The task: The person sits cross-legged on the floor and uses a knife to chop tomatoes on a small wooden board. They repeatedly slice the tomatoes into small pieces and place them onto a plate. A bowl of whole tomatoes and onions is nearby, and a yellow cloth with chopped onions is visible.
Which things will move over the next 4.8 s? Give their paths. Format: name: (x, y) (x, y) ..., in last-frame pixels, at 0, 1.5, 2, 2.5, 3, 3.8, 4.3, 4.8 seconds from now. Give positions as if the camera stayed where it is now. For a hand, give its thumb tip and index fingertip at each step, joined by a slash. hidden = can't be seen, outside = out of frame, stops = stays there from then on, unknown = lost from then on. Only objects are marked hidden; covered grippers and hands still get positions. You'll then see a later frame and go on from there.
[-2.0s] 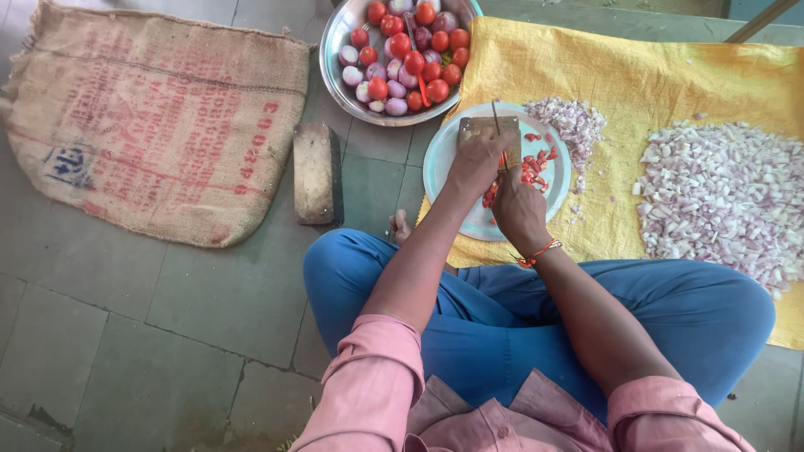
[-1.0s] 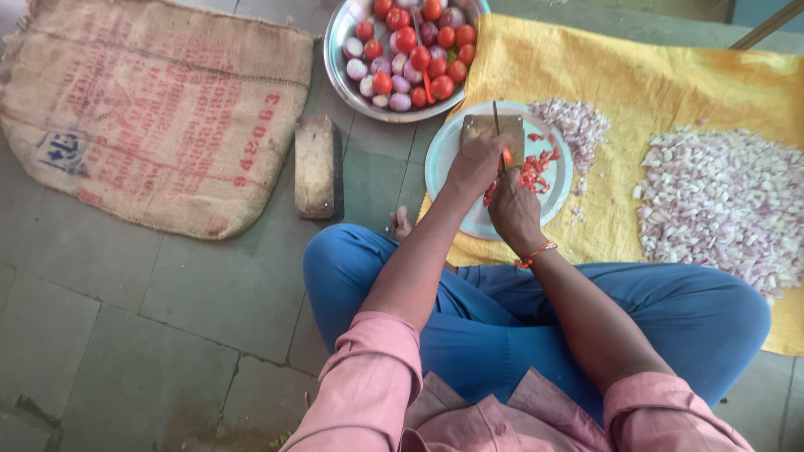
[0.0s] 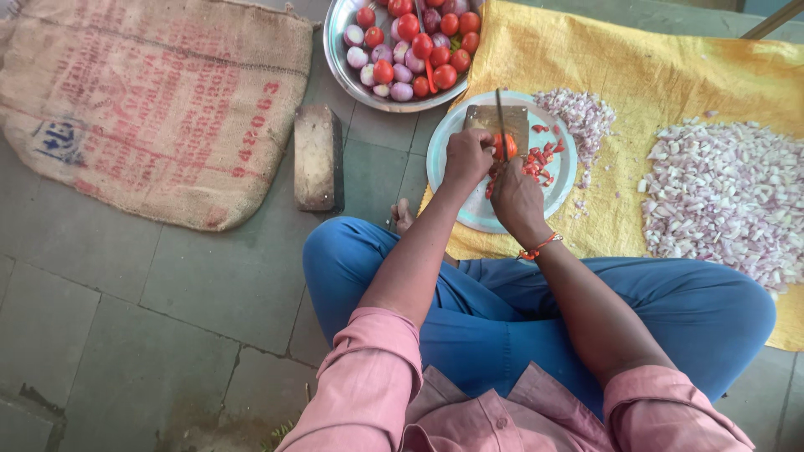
dark-bladed kitchen knife: (502, 131) (521, 148) (515, 139) (513, 139) (536, 131) (521, 140) (525, 143) (519, 148)
left hand: (490, 146)/(493, 138) (510, 159)/(513, 132) (504, 149)/(509, 136) (507, 152)/(511, 139) (506, 159)/(517, 137) (493, 150)/(485, 135) (488, 138)/(495, 122) (507, 158)/(513, 131)
right hand: (498, 171)/(509, 169) (517, 189)/(528, 188) (517, 173)/(527, 178) (504, 177)/(513, 178) (529, 165)/(537, 169) (523, 175)/(534, 177) (526, 175)/(538, 179) (523, 186)/(532, 187)

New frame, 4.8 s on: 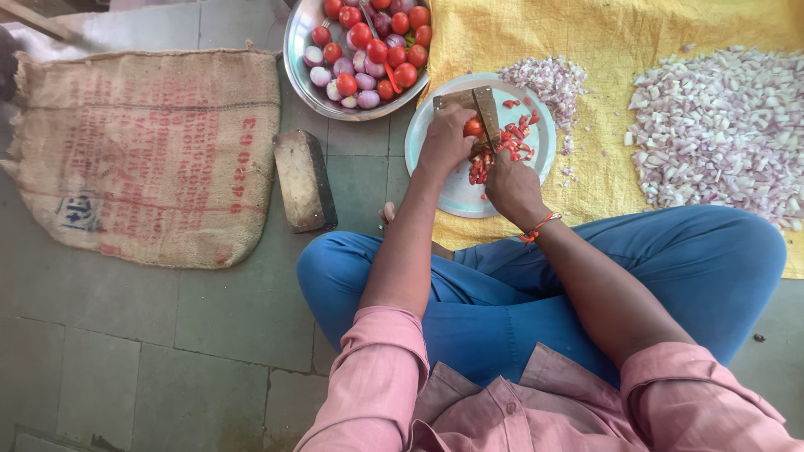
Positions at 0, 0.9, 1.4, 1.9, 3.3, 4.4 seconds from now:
dark-bladed kitchen knife: (486, 127) (479, 125) (486, 122) (478, 127) (470, 127) (476, 142)
left hand: (475, 139)/(475, 112) (477, 136)/(478, 127) (471, 139)/(470, 125) stops
right hand: (498, 164)/(508, 163) (478, 167)/(492, 164) (486, 163)/(496, 162) (482, 169)/(495, 164) (474, 171)/(484, 164) (480, 184)/(490, 179)

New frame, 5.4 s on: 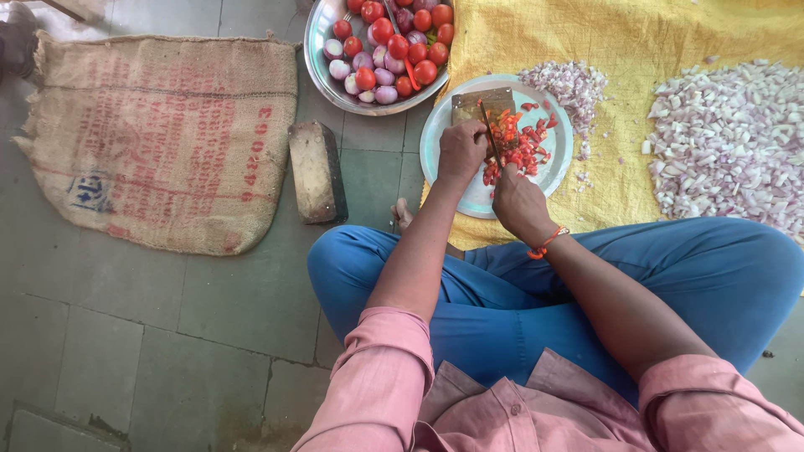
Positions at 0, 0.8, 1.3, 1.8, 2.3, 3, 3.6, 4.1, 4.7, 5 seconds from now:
dark-bladed kitchen knife: (492, 138) (515, 115) (526, 106) (507, 123) (496, 93) (511, 93) (501, 115) (506, 119) (505, 110) (499, 125)
partly sliced red tomato: (500, 129) (499, 133) (518, 139) hidden hidden hidden hidden hidden hidden hidden
round red tomato: (366, 79) (366, 79) (366, 79) (349, 72) (335, 66) (380, 109) (429, 129) (468, 145) (486, 126) (485, 120)
left hand: (483, 131)/(485, 127) (481, 132)/(481, 109) (513, 132)/(522, 119) (388, 81)/(383, 57) (362, 72)/(344, 59) (420, 108)/(412, 81) (474, 116)/(468, 122) (482, 141)/(489, 117) (489, 131)/(485, 112) (486, 125)/(487, 114)
right hand: (496, 179)/(510, 175) (528, 148)/(539, 147) (545, 154)/(549, 158) (513, 158)/(520, 169) (500, 133)/(511, 148) (516, 132)/(527, 148) (511, 148)/(523, 165) (508, 151)/(514, 164) (509, 145)/(520, 147) (504, 166)/(518, 167)

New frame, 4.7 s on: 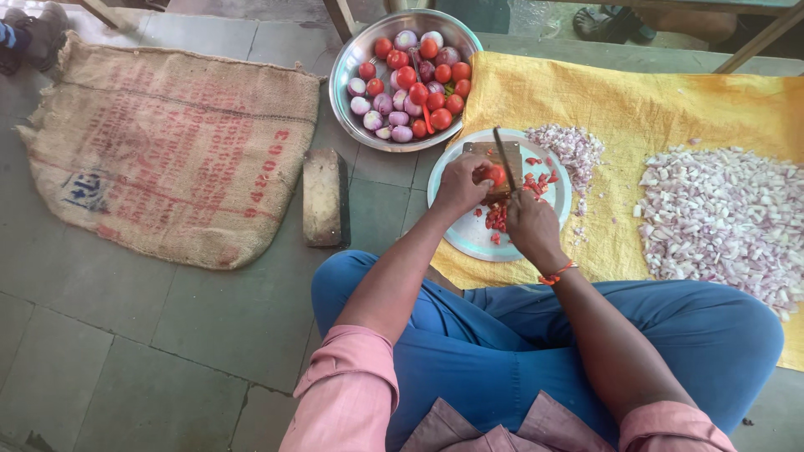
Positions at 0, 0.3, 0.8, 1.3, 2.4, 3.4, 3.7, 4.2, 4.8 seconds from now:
dark-bladed kitchen knife: (506, 166) (500, 178) (487, 164) (505, 181) hidden (495, 182) (496, 175) (505, 173) (499, 186)
red tomato half: hidden hidden hidden (516, 171) (544, 185) stops
left hand: (490, 182)/(489, 165) (488, 177)/(490, 167) (491, 174)/(489, 166) (497, 182)/(494, 167) (497, 194)/(503, 188) (489, 180)/(493, 180) (496, 180)/(500, 178) (488, 174)/(490, 145) (485, 172)/(491, 170)
right hand: (507, 197)/(517, 200) (501, 215)/(514, 218) (492, 208)/(502, 205) (508, 217)/(512, 222) (491, 232)/(500, 226) (500, 222)/(510, 217) (495, 214)/(505, 213) (504, 202)/(512, 200) (500, 224)/(514, 225)

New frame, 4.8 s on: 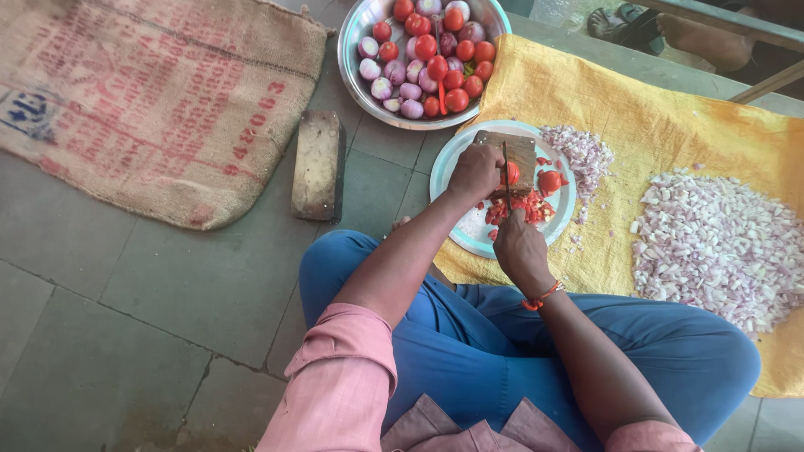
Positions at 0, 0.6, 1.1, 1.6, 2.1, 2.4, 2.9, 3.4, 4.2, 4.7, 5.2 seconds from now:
dark-bladed kitchen knife: (506, 180) (512, 165) (504, 170) (507, 168) (505, 166) (524, 159) (523, 168) (529, 177) (534, 163) (523, 171) (524, 164)
left hand: (495, 163)/(501, 161) (492, 171)/(496, 165) (499, 172)/(495, 156) (498, 174)/(496, 153) (506, 182)/(515, 165) (509, 177)/(518, 134) (513, 182)/(514, 168) (520, 177)/(519, 170) (510, 184)/(524, 161) (511, 181)/(510, 166) (510, 177)/(519, 168)
right hand: (501, 218)/(514, 221) (505, 207)/(509, 203) (500, 206)/(509, 211) (502, 208)/(509, 212) (500, 205)/(509, 208) (515, 200)/(523, 205) (517, 204)/(519, 215) (512, 212)/(520, 215) (524, 201)/(527, 212) (521, 204)/(530, 207) (522, 201)/(533, 208)

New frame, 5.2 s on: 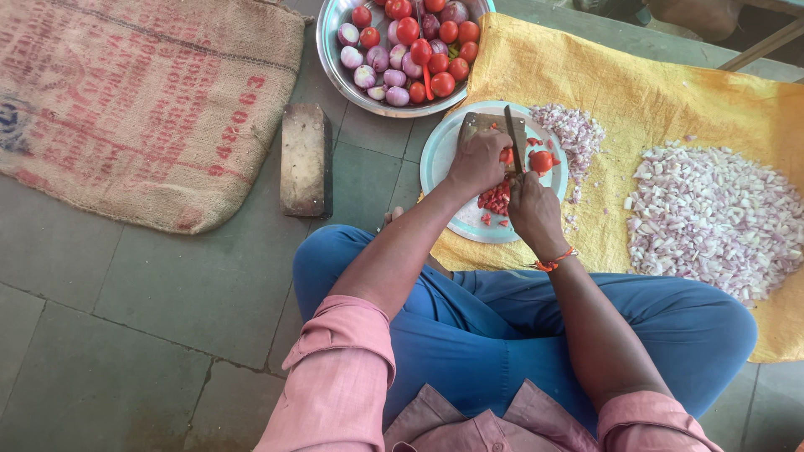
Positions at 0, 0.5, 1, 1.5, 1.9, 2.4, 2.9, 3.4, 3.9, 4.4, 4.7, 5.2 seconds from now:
dark-bladed kitchen knife: (514, 143) (510, 141) (516, 156) (521, 141) (510, 163) (509, 149) (507, 141) (502, 136) (503, 140) (519, 149) (514, 142) (509, 153)
right hand: (514, 182)/(525, 188) (504, 191)/(517, 169) (516, 197)/(525, 200) (511, 180)/(518, 186) (508, 202)/(518, 199) (509, 183)/(516, 186) (508, 184)/(517, 185) (497, 182)/(507, 182) (493, 182)/(505, 181) (513, 183)/(518, 195) (514, 180)/(519, 187) (507, 193)/(518, 194)

